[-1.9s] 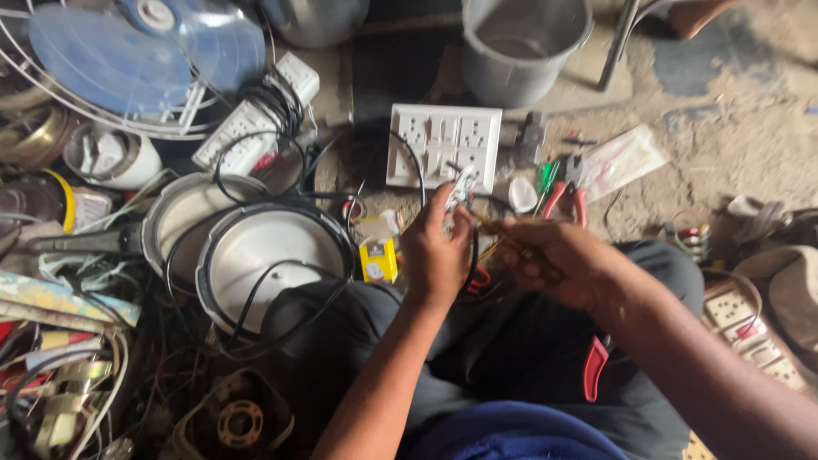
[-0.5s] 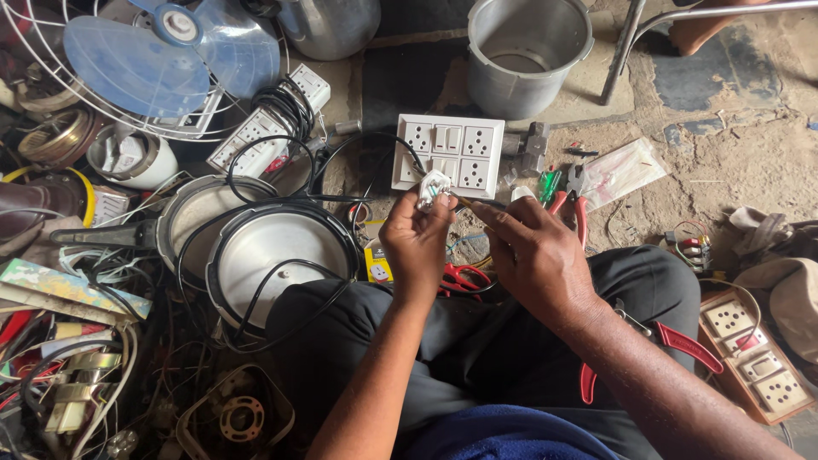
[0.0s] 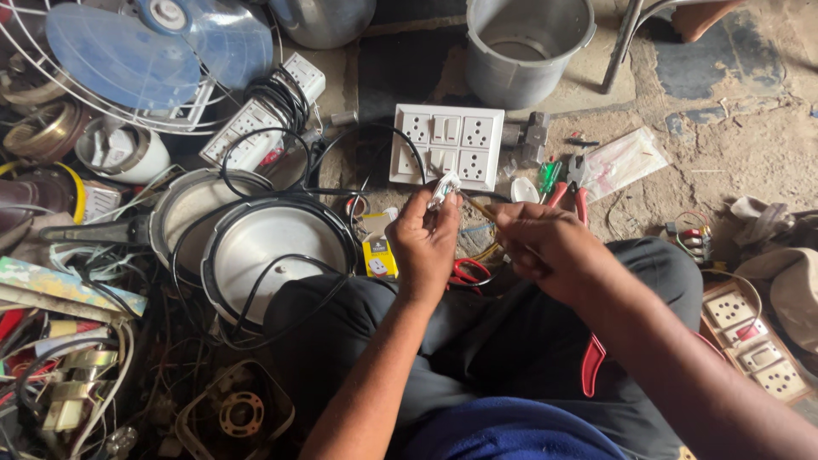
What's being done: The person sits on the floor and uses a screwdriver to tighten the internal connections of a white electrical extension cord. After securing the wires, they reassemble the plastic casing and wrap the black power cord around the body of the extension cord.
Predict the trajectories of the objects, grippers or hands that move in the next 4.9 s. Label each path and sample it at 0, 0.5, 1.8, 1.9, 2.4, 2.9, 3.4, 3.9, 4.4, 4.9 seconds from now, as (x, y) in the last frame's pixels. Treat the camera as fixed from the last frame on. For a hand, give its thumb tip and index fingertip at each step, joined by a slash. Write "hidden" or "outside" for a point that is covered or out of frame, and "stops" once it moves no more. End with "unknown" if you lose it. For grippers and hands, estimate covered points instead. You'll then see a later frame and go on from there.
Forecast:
white three-pin plug on black cord: (445, 190) (401, 159) (328, 80) (335, 76) (392, 132) (421, 149) (450, 168) (443, 184) (441, 189) (417, 180)
yellow-handled screwdriver: (501, 227) (629, 173) (452, 219) (445, 199) (479, 157) (477, 168) (499, 186) (484, 199) (491, 204) (486, 216)
left hand: (453, 195)/(454, 192) (410, 176)/(412, 168) (314, 102)/(335, 77) (318, 106)/(340, 79) (375, 153)/(389, 126) (400, 163)/(420, 143) (438, 190)/(451, 169) (444, 192)/(448, 186) (449, 201)/(456, 189) (426, 189)/(432, 181)
right hand: (506, 219)/(495, 218) (615, 180)/(615, 175) (426, 241)/(434, 233) (408, 218)/(410, 211) (419, 169)/(431, 163) (437, 183)/(436, 169) (464, 201)/(462, 197) (454, 213)/(458, 214) (458, 219)/(465, 222) (482, 226)/(466, 197)

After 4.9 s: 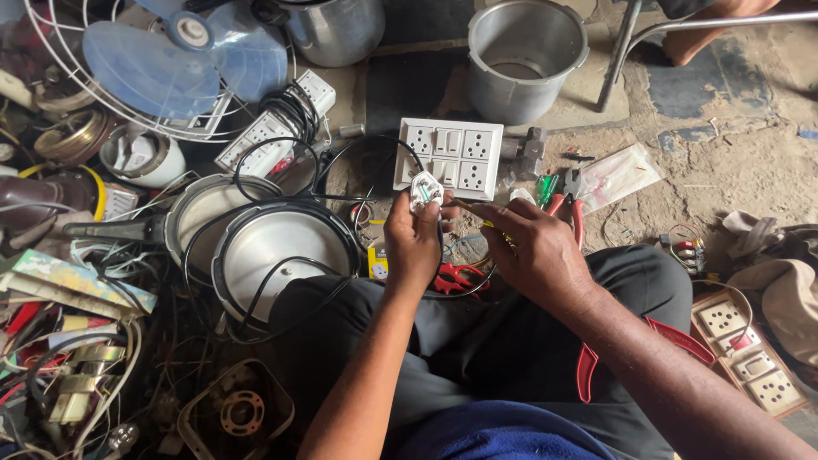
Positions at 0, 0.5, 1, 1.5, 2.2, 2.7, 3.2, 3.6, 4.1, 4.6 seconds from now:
white three-pin plug on black cord: (426, 192) (430, 192) (441, 198) (432, 193) (441, 198) (449, 200) (451, 200) (441, 195) stops
yellow-handled screwdriver: (492, 224) (488, 217) (493, 212) (481, 217) (488, 210) (492, 216) (507, 233) (489, 224) (476, 239) (473, 241)
left hand: (434, 200)/(440, 193) (437, 201)/(442, 190) (446, 208)/(452, 204) (441, 207)/(438, 193) (448, 211)/(448, 205) (450, 216)/(448, 198) (452, 218)/(451, 198) (450, 210)/(450, 199) (444, 212)/(447, 199) (444, 205)/(447, 197)
right hand: (488, 234)/(473, 205) (488, 238)/(469, 207) (485, 230)/(481, 213) (481, 226)/(466, 197) (494, 212)/(483, 204) (489, 225)/(486, 211) (503, 213)/(481, 226) (497, 238)/(487, 216) (475, 245)/(456, 218) (473, 251)/(453, 221)

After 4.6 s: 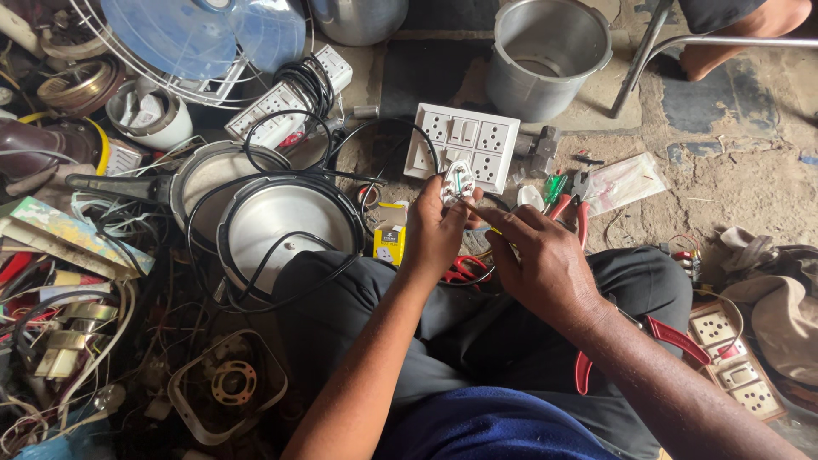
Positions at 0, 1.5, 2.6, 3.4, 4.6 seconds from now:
white three-pin plug on black cord: (458, 183) (460, 186) (442, 184) (455, 193) (467, 198)
left hand: (466, 194)/(469, 186) (467, 199)/(473, 192) (457, 194)/(456, 182) (443, 199)/(464, 186) (455, 204)/(477, 201)
right hand: (497, 240)/(480, 208) (501, 240)/(485, 209) (515, 245)/(505, 239) (470, 228)/(462, 233) (480, 226)/(470, 219)

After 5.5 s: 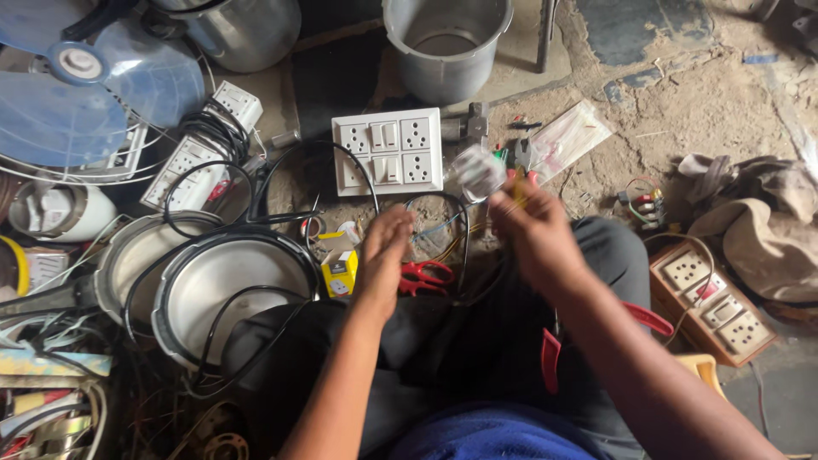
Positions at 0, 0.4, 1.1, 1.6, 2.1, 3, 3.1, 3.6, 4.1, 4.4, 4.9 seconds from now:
white three-pin plug on black cord: (477, 171) (507, 148) (487, 154) (472, 186) (467, 184) (470, 191) (476, 188) (475, 176) (469, 179) (467, 183) (436, 193)
yellow-handled screwdriver: (519, 189) (545, 165) (528, 167) (507, 177) (504, 175) (502, 180) (508, 177) (518, 174) (513, 179) (518, 181) (455, 234)
white plastic plug cover: (469, 183) (471, 180) (443, 196) (459, 187) (456, 188) (465, 187) (474, 183) (476, 165) (471, 169) (469, 175) (433, 200)
left hand: (404, 226)/(404, 208) (470, 205)/(477, 186) (438, 170)/(438, 182) (452, 167)/(454, 165) (450, 166)/(450, 168) (464, 171)/(464, 172) (473, 175)/(474, 169) (462, 175)/(456, 155) (460, 181)/(456, 157) (457, 186)/(451, 162) (397, 166)/(430, 168)
right hand: (495, 199)/(491, 202) (519, 168)/(514, 171) (501, 173)/(496, 172) (482, 197)/(477, 193) (479, 194)/(475, 193) (478, 200)/(477, 205) (479, 197)/(477, 199) (490, 187)/(478, 171) (486, 193)/(477, 168) (480, 196)/(478, 173) (465, 226)/(457, 212)

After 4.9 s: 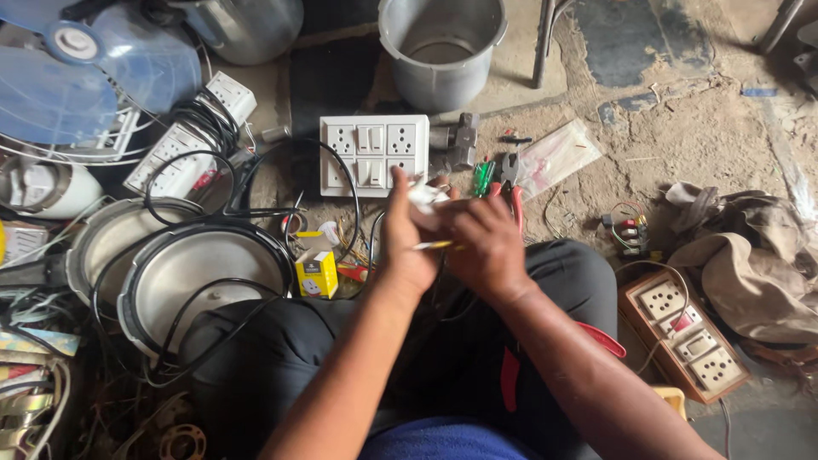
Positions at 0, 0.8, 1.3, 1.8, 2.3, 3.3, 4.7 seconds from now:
white three-pin plug on black cord: (427, 202) (395, 231) (419, 228) (441, 221) (447, 220) (442, 217) (421, 207)
yellow-handled screwdriver: (441, 244) (617, 175) (583, 206) (563, 177) (491, 186) (476, 198) (594, 216)
white plastic plug cover: (424, 208) (393, 235) (416, 231) (439, 225) (445, 224) (440, 219) (419, 210)
left hand: (391, 171)/(424, 176) (366, 195)/(401, 210) (388, 193)/(434, 203) (419, 174)/(448, 206) (430, 172)/(458, 200) (423, 173)/(450, 185) (403, 173)/(430, 191)
right hand: (452, 237)/(444, 223) (608, 189)/(606, 197) (570, 220)/(582, 221) (533, 186)/(529, 182) (470, 217)/(468, 209) (447, 208)/(454, 200) (588, 227)/(595, 216)

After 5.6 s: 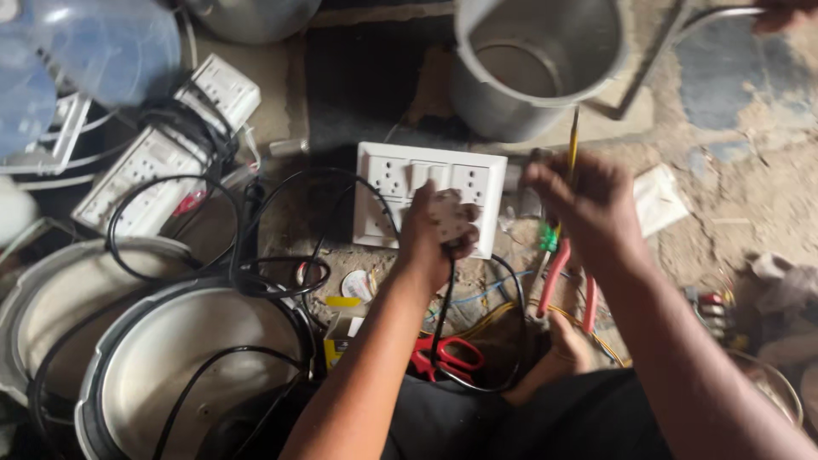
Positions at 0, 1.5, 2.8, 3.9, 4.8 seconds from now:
white three-pin plug on black cord: (449, 216) (450, 211) (431, 209) (442, 214) (441, 213)
yellow-handled screwdriver: (571, 160) (478, 206) (542, 159) (493, 192) (481, 192)
white plastic plug cover: (446, 218) (448, 215) (429, 213) (441, 218) (440, 217)
left hand: (431, 182)/(459, 199) (422, 191)/(448, 191) (407, 174)/(437, 192) (425, 180)/(452, 196) (421, 179)/(448, 196)
right hand: (531, 175)/(531, 177) (454, 221)/(451, 212) (521, 174)/(532, 159) (496, 197)/(501, 142) (479, 199)/(486, 150)

